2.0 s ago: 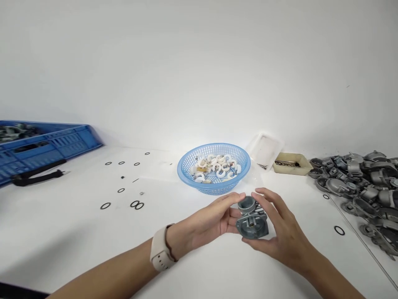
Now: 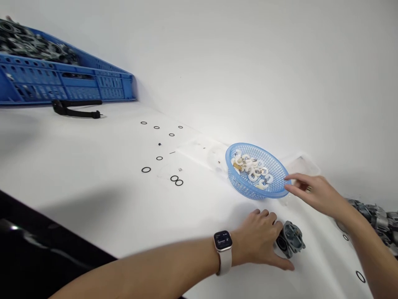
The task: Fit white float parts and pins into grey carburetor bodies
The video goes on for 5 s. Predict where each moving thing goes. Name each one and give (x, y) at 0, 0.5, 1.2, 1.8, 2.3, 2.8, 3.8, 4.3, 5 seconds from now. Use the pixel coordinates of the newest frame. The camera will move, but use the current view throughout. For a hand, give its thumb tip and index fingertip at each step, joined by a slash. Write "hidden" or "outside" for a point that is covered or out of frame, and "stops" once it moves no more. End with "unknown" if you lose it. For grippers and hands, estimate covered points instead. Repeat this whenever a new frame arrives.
grey carburetor body: (290, 239) (291, 238) (288, 241) (286, 238) (298, 247) (295, 244) (289, 242) (289, 240) (285, 241)
white plastic float: hidden hidden (256, 171) (301, 207) (306, 251) (295, 235) (285, 238) (289, 234) (286, 233)
small metal pin: hidden hidden hidden hidden hidden hidden hidden (307, 220) (299, 230)
left hand: (292, 272)/(275, 234) (287, 259)/(275, 232) (282, 259)/(276, 233) (280, 255)/(278, 232) (309, 263)/(314, 239) (287, 239)/(301, 226) (283, 246)/(284, 233) (285, 241)/(298, 232) (293, 245)/(289, 231)
right hand: (284, 186)/(282, 184) (252, 170)/(254, 167) (260, 172)/(258, 173) (297, 207)/(290, 206) (300, 244)/(303, 263) (301, 189)/(301, 190) (287, 181)/(288, 178) (308, 227)/(302, 220) (301, 226)/(299, 229)

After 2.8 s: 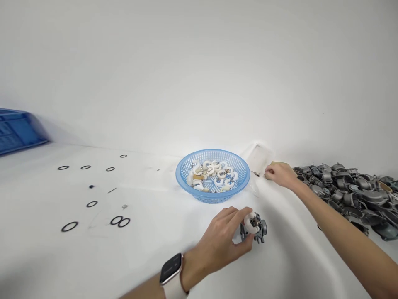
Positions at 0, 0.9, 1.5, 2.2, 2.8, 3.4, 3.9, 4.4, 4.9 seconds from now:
small metal pin: hidden hidden (264, 202) (259, 214) (259, 215) (259, 216) (260, 216) hidden hidden
left hand: (246, 229)/(253, 212) (246, 237)/(245, 224) (247, 231)/(257, 217) (256, 230)/(252, 219) stops
right hand: (263, 173)/(264, 174) (251, 170)/(253, 166) (265, 208)/(261, 204) (259, 211)/(260, 213) stops

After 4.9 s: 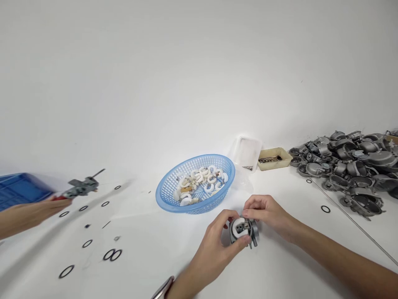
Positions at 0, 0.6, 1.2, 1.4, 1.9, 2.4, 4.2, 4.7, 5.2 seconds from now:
grey carburetor body: (82, 187) (82, 187) (82, 187) (82, 187) (82, 187) (82, 187) hidden (124, 195) (124, 197)
left hand: (246, 233)/(240, 224) (246, 235)/(242, 224) (246, 238)/(242, 226) (245, 233)/(240, 226) (245, 231)/(238, 224) (245, 231)/(238, 224) (141, 187)/(137, 179) (135, 194)/(129, 190) (134, 196)/(127, 191)
right hand: (240, 213)/(244, 215) (241, 215)/(246, 215) (241, 214)/(245, 217) (245, 222)/(243, 219) (249, 228)/(244, 220) (249, 232)/(244, 225) unknown

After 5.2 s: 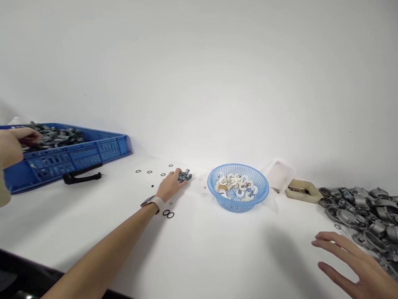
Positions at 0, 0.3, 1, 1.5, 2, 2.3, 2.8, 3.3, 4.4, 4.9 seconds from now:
grey carburetor body: (184, 175) (192, 177) (258, 235) (258, 228) (258, 236) (259, 240) (258, 237) (261, 243) (262, 247) (261, 242)
white plastic float: hidden hidden hidden hidden hidden hidden hidden (240, 190) (261, 193) (257, 212)
left hand: (188, 177)/(184, 172) (195, 181)/(195, 171) (258, 229)/(255, 206) (258, 243)/(259, 225) (259, 252)/(259, 230) (263, 259)/(256, 233) (261, 260)/(254, 231) (265, 269)/(259, 238) (261, 269)/(264, 236) (267, 248)/(262, 231)
right hand: (319, 262)/(311, 245) (301, 253)/(295, 242) (254, 252)/(254, 223) (257, 241)/(255, 226) (267, 256)/(257, 223) (259, 206)/(258, 194) (236, 196)/(237, 192) (234, 194)/(236, 192) (266, 200)/(261, 192) (260, 221)/(248, 207)

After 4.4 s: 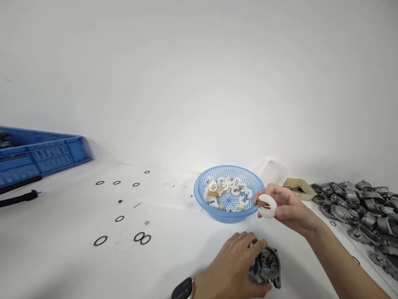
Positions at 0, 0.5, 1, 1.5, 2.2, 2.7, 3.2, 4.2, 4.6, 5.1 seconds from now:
grey carburetor body: (266, 266) (267, 264) (268, 265) (274, 268) (274, 268) (272, 266) stops
white plastic float: (267, 206) (261, 228) (265, 225) (260, 232) (255, 241) (265, 258) (264, 259) stops
left hand: (268, 294)/(268, 251) (275, 270)/(266, 246) (264, 268)/(270, 247) (266, 231)/(254, 249) (268, 253)/(259, 235) (274, 277)/(265, 256) (270, 275)/(263, 255) (275, 269)/(262, 255) (273, 269)/(260, 259) (273, 267)/(260, 260)
right hand: (275, 216)/(266, 203) (266, 238)/(250, 223) (265, 234)/(255, 224) (261, 246)/(256, 237) (266, 231)/(256, 216) (266, 228)/(257, 214) (264, 226)/(254, 217) (261, 221)/(255, 215) (266, 212)/(261, 208) (266, 213)/(260, 209)

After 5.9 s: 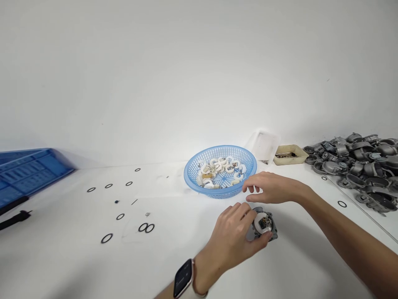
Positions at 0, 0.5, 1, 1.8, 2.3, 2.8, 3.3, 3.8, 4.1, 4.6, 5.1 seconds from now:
grey carburetor body: (264, 226) (264, 225) (264, 226) (263, 227) (263, 227) (263, 226) (263, 225) (266, 223) stops
small metal pin: hidden hidden hidden hidden hidden hidden hidden hidden (273, 195) (268, 202) (265, 208)
left hand: (266, 228)/(256, 223) (266, 227)/(257, 220) (268, 228)/(263, 215) (268, 228)/(264, 215) (270, 230)/(264, 216) (262, 228)/(261, 217) (260, 226)/(262, 215) (262, 224)/(262, 214) (261, 223)/(262, 214) (263, 224)/(266, 208) (270, 225)/(262, 214)
right hand: (249, 198)/(246, 196) (251, 187)/(247, 184) (274, 161)/(270, 158) (263, 163)/(264, 158) (262, 162)/(262, 156) (265, 161)/(266, 157) (270, 157)/(272, 160) (290, 166)/(289, 164) (275, 198)/(271, 197) (269, 205)/(267, 209) (268, 208)/(265, 210)

